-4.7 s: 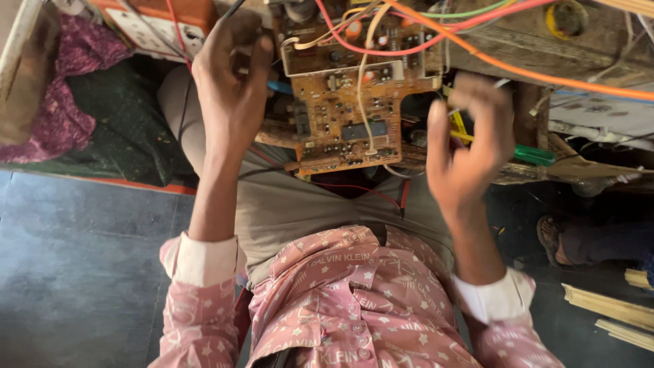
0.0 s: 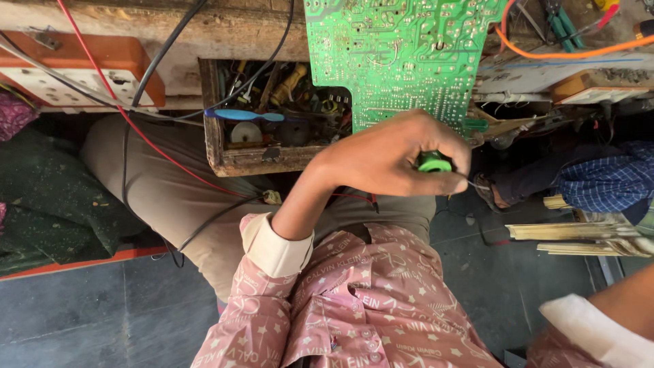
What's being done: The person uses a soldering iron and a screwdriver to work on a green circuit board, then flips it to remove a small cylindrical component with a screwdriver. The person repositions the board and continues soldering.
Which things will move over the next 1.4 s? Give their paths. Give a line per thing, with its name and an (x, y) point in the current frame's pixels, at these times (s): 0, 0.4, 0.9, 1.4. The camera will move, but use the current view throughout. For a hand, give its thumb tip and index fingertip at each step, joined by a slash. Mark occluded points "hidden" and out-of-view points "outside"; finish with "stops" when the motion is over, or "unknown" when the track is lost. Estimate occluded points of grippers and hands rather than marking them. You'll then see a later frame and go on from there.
black-handled soldering iron: hidden (556, 146) (476, 101) (419, 82)
green solder wire spool: (434, 164) (387, 178) (397, 175) (320, 119)
left hand: (460, 187)/(454, 180) (414, 199)/(413, 188) (419, 189)/(431, 170) (348, 142)/(339, 126)

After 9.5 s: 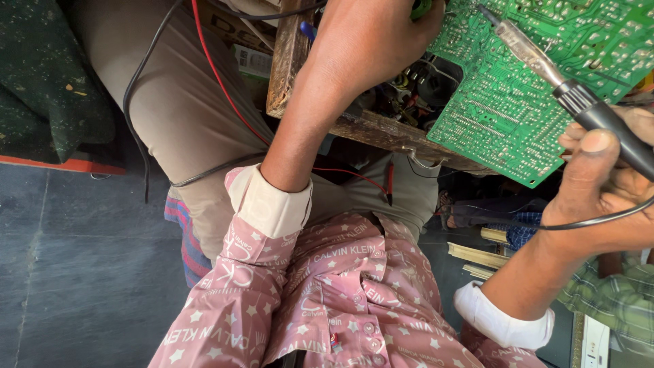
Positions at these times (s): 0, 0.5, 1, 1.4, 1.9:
black-handled soldering iron: (577, 100) (580, 94) (597, 82) (612, 81) (623, 52)
right hand: (598, 151)/(606, 127) (600, 153)/(593, 130) (624, 141)/(626, 118) (645, 141)/(642, 114) outside/(644, 90)

